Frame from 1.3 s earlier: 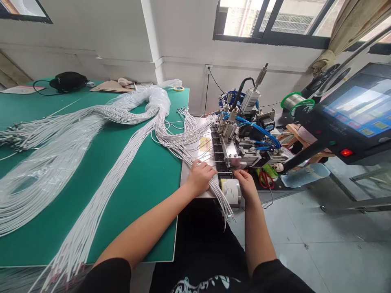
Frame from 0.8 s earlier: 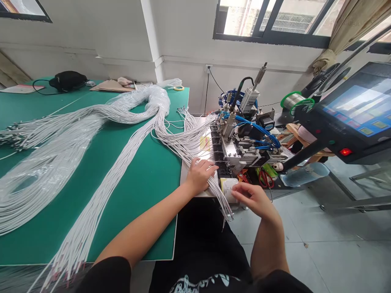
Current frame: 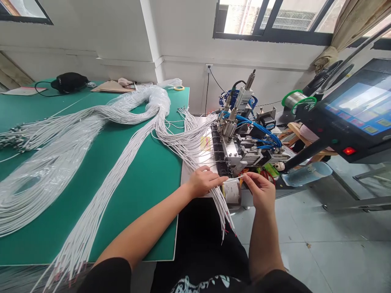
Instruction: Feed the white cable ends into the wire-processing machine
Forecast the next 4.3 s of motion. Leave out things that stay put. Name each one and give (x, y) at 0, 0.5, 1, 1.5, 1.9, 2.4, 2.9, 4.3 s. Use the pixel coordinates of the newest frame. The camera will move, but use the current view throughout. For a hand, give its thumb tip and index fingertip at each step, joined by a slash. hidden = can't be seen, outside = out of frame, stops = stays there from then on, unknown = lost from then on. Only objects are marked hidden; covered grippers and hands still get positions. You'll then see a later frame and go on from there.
white cable: (233, 179) (232, 177) (226, 172) (226, 171) (226, 171) (223, 168) hidden hidden
white cable: hidden hidden hidden hidden hidden hidden (222, 189) (234, 186)
left hand: (221, 184)/(226, 178) (214, 178)/(222, 176) (210, 177)/(221, 172) (211, 177)/(219, 171) (211, 177)/(219, 172) (213, 176)/(217, 170) (219, 174)/(221, 170) (216, 177)/(224, 175)
right hand: (244, 177)/(244, 175) (244, 174)/(239, 174) (235, 172)/(235, 174) (235, 171)/(235, 174) (234, 169)/(237, 175) (238, 171)/(238, 177) (228, 194)/(221, 187) (232, 189)/(227, 183)

